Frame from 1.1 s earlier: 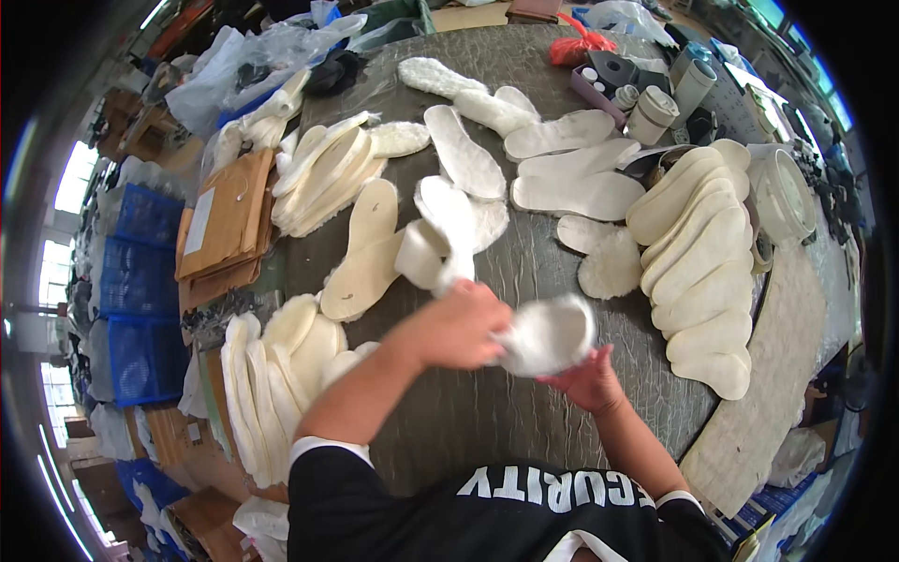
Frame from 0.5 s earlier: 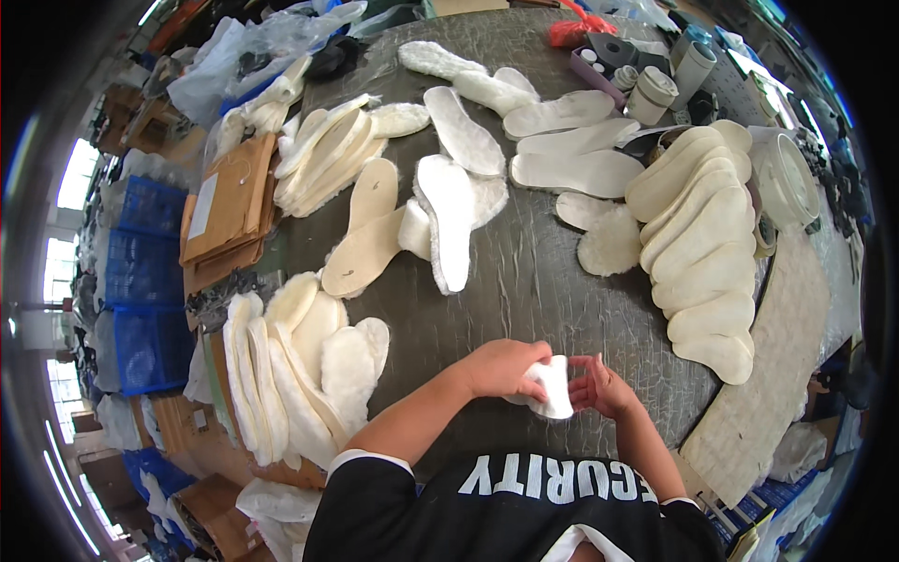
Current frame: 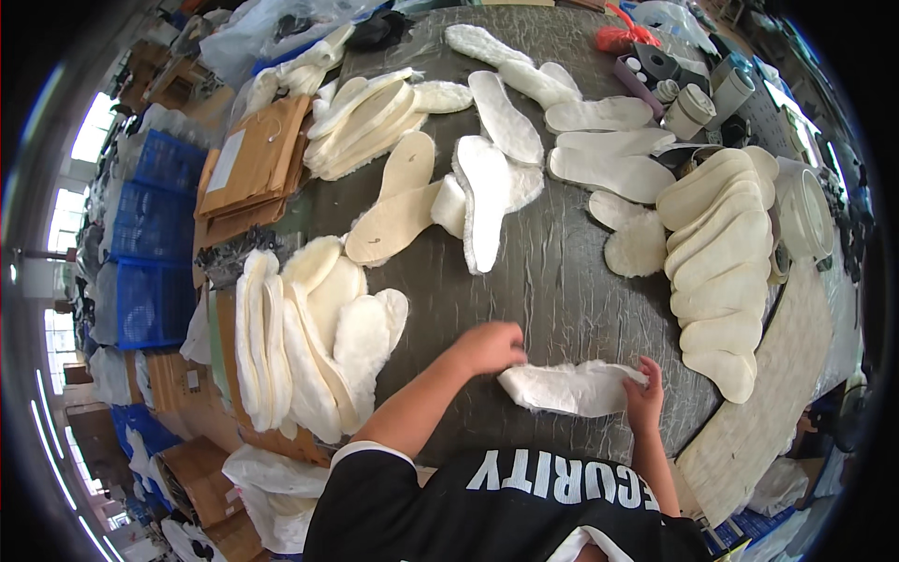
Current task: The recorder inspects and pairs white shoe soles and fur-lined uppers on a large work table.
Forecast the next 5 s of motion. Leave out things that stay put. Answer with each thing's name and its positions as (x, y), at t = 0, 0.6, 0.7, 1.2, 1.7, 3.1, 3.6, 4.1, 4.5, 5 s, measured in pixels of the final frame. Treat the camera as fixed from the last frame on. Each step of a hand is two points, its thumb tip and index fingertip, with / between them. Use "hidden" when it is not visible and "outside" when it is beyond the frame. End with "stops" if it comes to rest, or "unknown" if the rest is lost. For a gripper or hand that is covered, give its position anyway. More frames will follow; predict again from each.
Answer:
white fur insole: (482, 200) (503, 263) (507, 300) (461, 292) (532, 268) (550, 267) stops
thin smooth white insole: (517, 187) (530, 227) (548, 277) (531, 315) (607, 329) (585, 325) (574, 324) stops
cream fur-lined insole: (395, 223) (395, 223) (395, 223) (395, 223) (395, 223) (395, 223) (420, 205) (446, 219) (519, 293) (466, 218)
left hand: (519, 356)/(514, 340) (490, 286)/(487, 259) (485, 318)/(489, 284) (407, 293)/(434, 253) (477, 259)/(492, 243) (503, 297)/(512, 291) (390, 247)/(368, 188) (394, 214)/(466, 207) (442, 259)/(519, 252) (420, 216)/(441, 194)
right hand: (624, 382)/(632, 364) (632, 395)/(640, 376) (624, 383)/(629, 367) (575, 319)/(570, 308) (641, 357)/(637, 333) (637, 327)/(635, 322) (644, 338)/(645, 327) (566, 343)/(569, 324) (543, 332)/(558, 295) (572, 365)/(577, 352)

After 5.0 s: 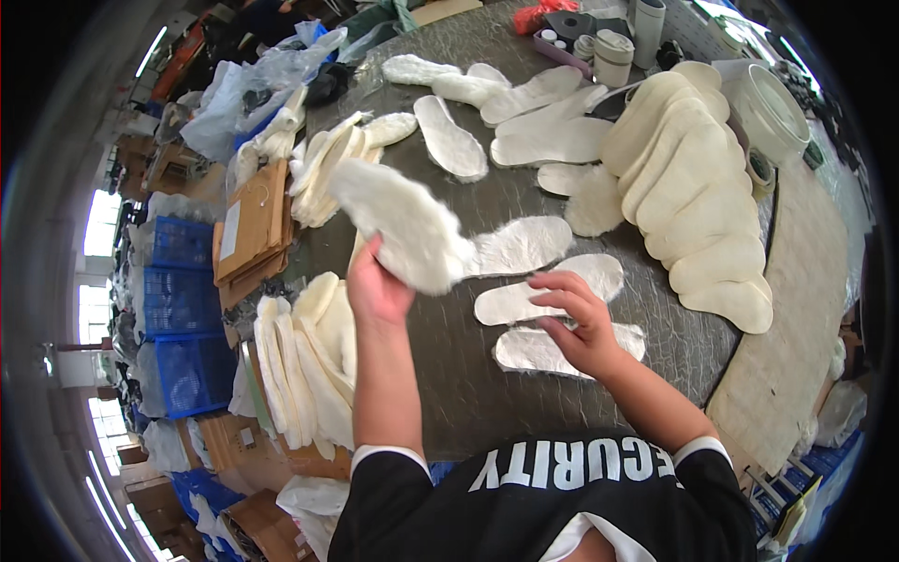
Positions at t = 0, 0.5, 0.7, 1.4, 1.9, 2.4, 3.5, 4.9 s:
cream fur-lined insole: (400, 223) (320, 140) (320, 140) (320, 140) (320, 140) (320, 140) hidden hidden
cream fur-lined insole with dark mark: (375, 193) (375, 193) (369, 203) (396, 172) (494, 248) (399, 214) (352, 148) (352, 148)
white fur insole: (449, 138) (449, 138) (449, 138) (449, 138) (449, 138) (449, 138) (448, 140) (603, 373)
left hand: (375, 233)/(391, 211) (365, 207)/(341, 203) (391, 236)/(351, 210) (383, 224)/(384, 196) (450, 263)/(460, 230) (318, 188)/(314, 176) (444, 161)/(443, 166) (557, 388)/(554, 390)
right hand: (538, 327)/(534, 313) (567, 339)/(564, 331) (566, 336)/(563, 330) (564, 332)/(563, 322) (561, 287)/(557, 272) (582, 298)/(578, 283) (574, 363)/(570, 350) (653, 395)/(658, 372)

